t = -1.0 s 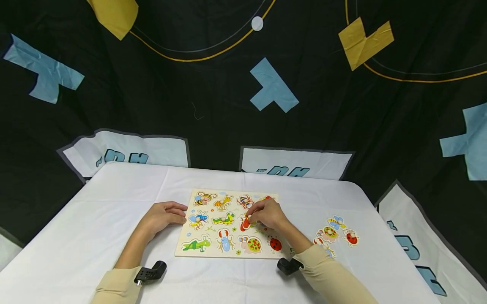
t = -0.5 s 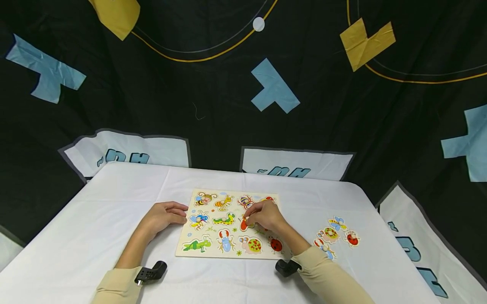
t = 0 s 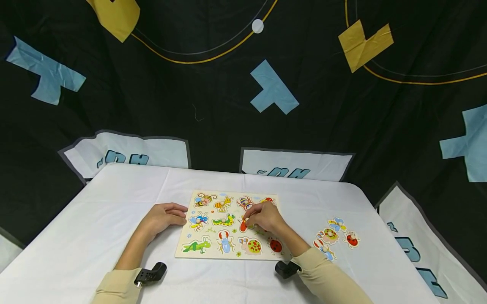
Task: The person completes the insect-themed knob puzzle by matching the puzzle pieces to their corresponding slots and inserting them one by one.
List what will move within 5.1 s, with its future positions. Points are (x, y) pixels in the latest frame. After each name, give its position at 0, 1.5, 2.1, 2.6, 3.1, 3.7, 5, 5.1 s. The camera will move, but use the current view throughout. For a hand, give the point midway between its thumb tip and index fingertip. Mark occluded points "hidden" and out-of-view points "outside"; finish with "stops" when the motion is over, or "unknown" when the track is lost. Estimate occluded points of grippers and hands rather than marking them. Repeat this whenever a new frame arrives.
right hand: (240, 220) (242, 219) (254, 211) (268, 207) (283, 206) (302, 206) (327, 212) (328, 213)

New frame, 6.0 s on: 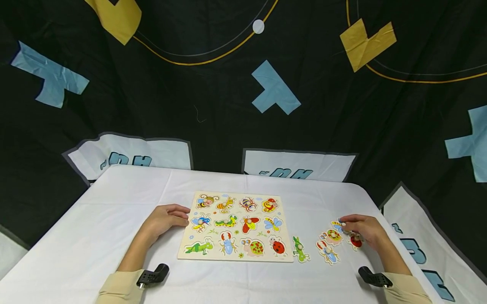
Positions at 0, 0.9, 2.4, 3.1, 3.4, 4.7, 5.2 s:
blue-winged yellow insect puzzle piece: (340, 226) (340, 226) (326, 214) (308, 217) (300, 218) (276, 221) (272, 221)
right hand: (334, 222) (335, 224) (320, 214) (302, 215) (295, 216) (273, 218) (269, 220)

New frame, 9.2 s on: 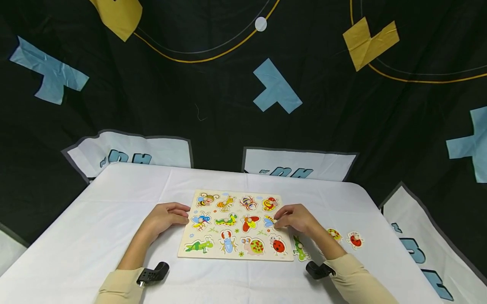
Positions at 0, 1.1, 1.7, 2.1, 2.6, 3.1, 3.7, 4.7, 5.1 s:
green mantis puzzle piece: (300, 248) (300, 248) (300, 248) (299, 249) (299, 249) (300, 249) (300, 246) (291, 235) (285, 234)
right hand: (269, 221) (287, 229) (291, 239) (291, 244) (291, 245) (291, 246) (293, 242) (285, 234) (279, 233)

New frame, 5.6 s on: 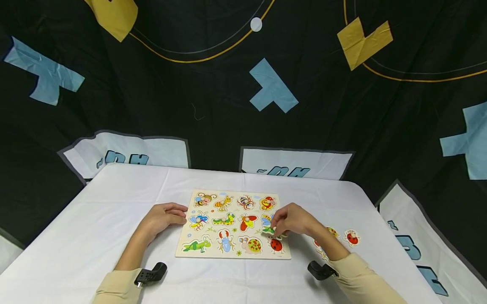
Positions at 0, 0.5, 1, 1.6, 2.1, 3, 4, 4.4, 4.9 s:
green mantis puzzle piece: (272, 231) (263, 231) (251, 231) (236, 234) (223, 237) (201, 243) (195, 246) stops
right hand: (268, 230) (259, 229) (247, 229) (233, 232) (221, 234) (199, 239) (192, 243) stops

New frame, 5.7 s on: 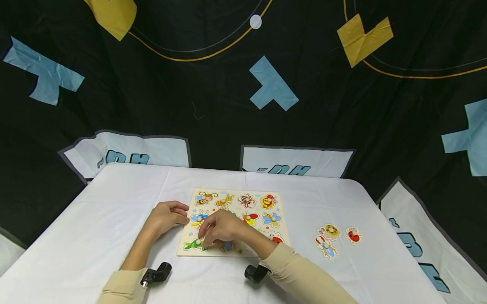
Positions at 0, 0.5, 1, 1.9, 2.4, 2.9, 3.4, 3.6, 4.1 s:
right hand: (198, 241) (213, 234) (232, 227) (264, 221) (281, 219) (295, 224) (304, 230) (307, 234) (314, 240)

